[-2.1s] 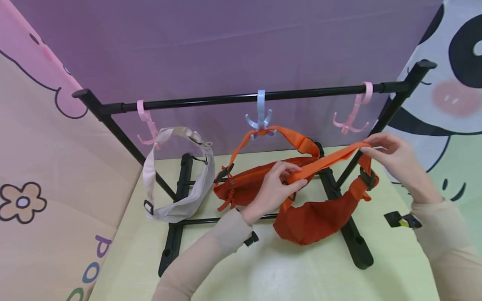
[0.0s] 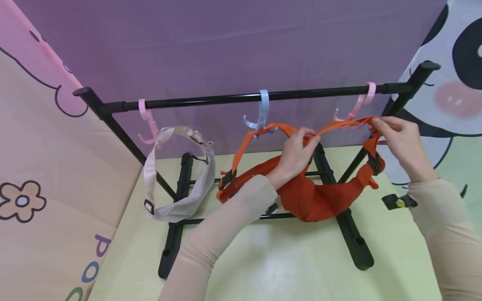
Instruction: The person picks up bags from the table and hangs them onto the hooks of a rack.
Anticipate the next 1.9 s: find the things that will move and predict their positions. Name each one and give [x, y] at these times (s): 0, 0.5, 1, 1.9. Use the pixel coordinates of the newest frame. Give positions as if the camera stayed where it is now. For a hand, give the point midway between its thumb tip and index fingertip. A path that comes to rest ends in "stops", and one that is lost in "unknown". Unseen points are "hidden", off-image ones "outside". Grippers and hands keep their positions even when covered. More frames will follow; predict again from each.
left hand: [319, 135] [321, 142] [325, 149] [323, 155]
right hand: [374, 120] [374, 125] [372, 125] [365, 128]

